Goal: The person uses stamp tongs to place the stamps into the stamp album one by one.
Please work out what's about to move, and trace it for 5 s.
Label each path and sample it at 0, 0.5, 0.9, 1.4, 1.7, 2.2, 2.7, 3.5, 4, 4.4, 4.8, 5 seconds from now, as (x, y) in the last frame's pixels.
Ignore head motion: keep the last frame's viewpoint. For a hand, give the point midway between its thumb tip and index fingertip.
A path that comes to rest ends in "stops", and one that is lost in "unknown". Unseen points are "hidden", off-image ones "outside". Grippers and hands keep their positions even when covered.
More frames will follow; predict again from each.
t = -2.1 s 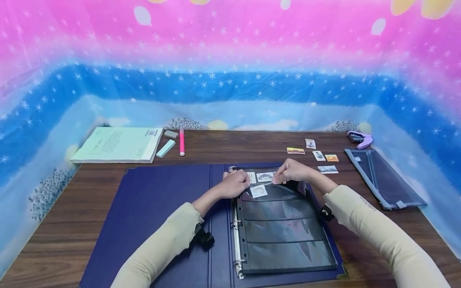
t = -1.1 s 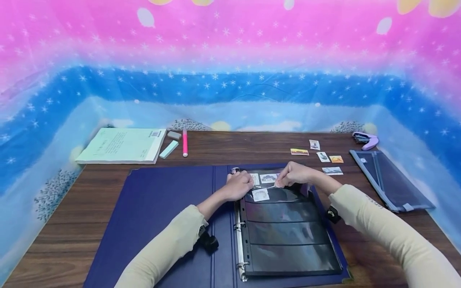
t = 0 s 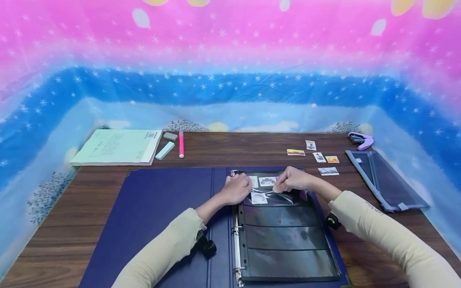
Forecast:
metal stamp tongs: (272, 191) (269, 186) (270, 187) (269, 186) (268, 185) (267, 187) (266, 187) (264, 189) (264, 187) (275, 170) (315, 159) (326, 163)
right hand: (267, 187) (264, 183) (264, 182) (264, 182) (263, 182) (262, 183) (261, 184) (259, 186) (259, 183) (271, 169) (308, 159) (319, 162)

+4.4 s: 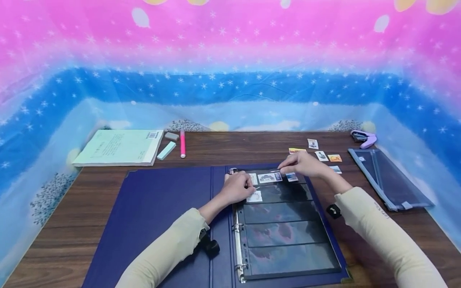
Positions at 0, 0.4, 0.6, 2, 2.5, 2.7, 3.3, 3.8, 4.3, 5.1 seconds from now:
metal stamp tongs: (277, 170) (317, 158) (328, 162) (347, 169) (344, 171) (344, 171) (344, 173) (341, 171) (344, 166) (292, 172)
wide blue-gray landscape stamp: (334, 169) (334, 169) (334, 169) (334, 169) (330, 171) (327, 167) (326, 167) (326, 167) (327, 162) (276, 173)
right hand: (273, 168) (311, 158) (321, 161) (337, 166) (336, 169) (335, 169) (336, 172) (331, 170) (334, 166) (286, 170)

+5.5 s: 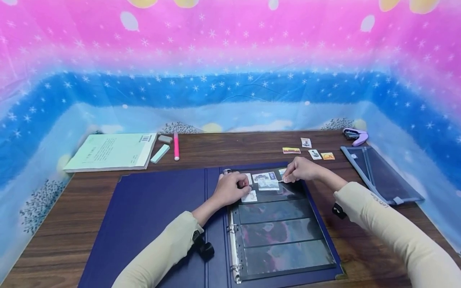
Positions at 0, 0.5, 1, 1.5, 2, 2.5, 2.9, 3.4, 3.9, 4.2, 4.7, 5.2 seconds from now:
metal stamp tongs: (282, 181) (282, 185) (282, 182) (280, 182) (281, 185) (282, 187) (280, 184) (303, 150) (321, 148) (326, 151) (324, 153) (321, 154)
wide blue-gray landscape stamp: (269, 185) (269, 190) (270, 189) (268, 189) (269, 194) stops
right hand: (277, 178) (277, 181) (277, 179) (275, 179) (275, 182) (275, 183) (275, 180) (296, 151) (315, 148) (319, 150) (316, 152) (315, 153)

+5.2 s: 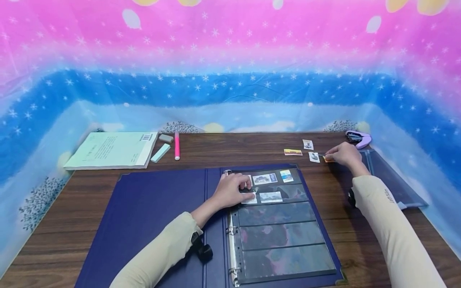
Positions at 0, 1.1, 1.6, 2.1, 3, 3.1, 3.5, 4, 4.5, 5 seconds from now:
metal stamp tongs: (323, 156) (301, 169) (300, 181) (300, 184) (300, 184) (299, 184) (300, 184) (301, 183) (304, 172) (298, 182)
white stamp with dark green figure: (314, 158) (288, 173) (289, 185) (290, 191) stops
left hand: (246, 190) (259, 189) stops
right hand: (317, 155) (296, 168) (294, 179) (294, 181) (294, 180) (294, 180) (293, 180) (295, 179) (298, 170) (292, 179)

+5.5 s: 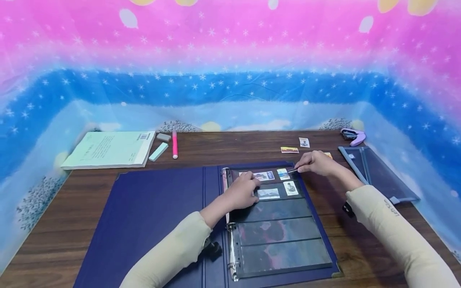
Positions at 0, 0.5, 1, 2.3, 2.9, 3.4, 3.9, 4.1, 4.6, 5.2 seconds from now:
metal stamp tongs: (294, 170) (304, 154) (304, 152) (295, 146) (272, 190) (275, 195) (274, 198) (272, 199) (268, 203) (267, 204)
wide yellow and red stamp: (290, 150) (290, 150) (290, 150) (279, 146) (254, 189) (258, 195) (258, 203) (257, 205) (253, 209) (251, 210)
left hand: (254, 190) (243, 209) (243, 210) (243, 206) (242, 200) stops
right hand: (289, 168) (298, 154) (300, 153) (290, 147) (268, 187) (270, 190) (269, 193) (267, 195) (264, 198) (262, 200)

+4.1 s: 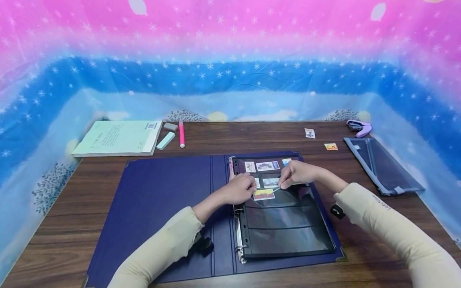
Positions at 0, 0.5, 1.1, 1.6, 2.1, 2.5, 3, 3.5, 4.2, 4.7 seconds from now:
metal stamp tongs: (278, 189) (274, 193) (273, 194) (299, 166) (327, 139) (322, 136) (318, 139) (314, 136) (298, 131) (289, 170)
white stamp with orange-gray portrait: (310, 133) (310, 133) (310, 133) (310, 133) (310, 133) (310, 133) (310, 133) (304, 136) (287, 132) (277, 171)
right hand: (273, 185) (270, 188) (269, 190) (295, 164) (320, 139) (316, 135) (312, 135) (307, 135) (293, 132) (284, 168)

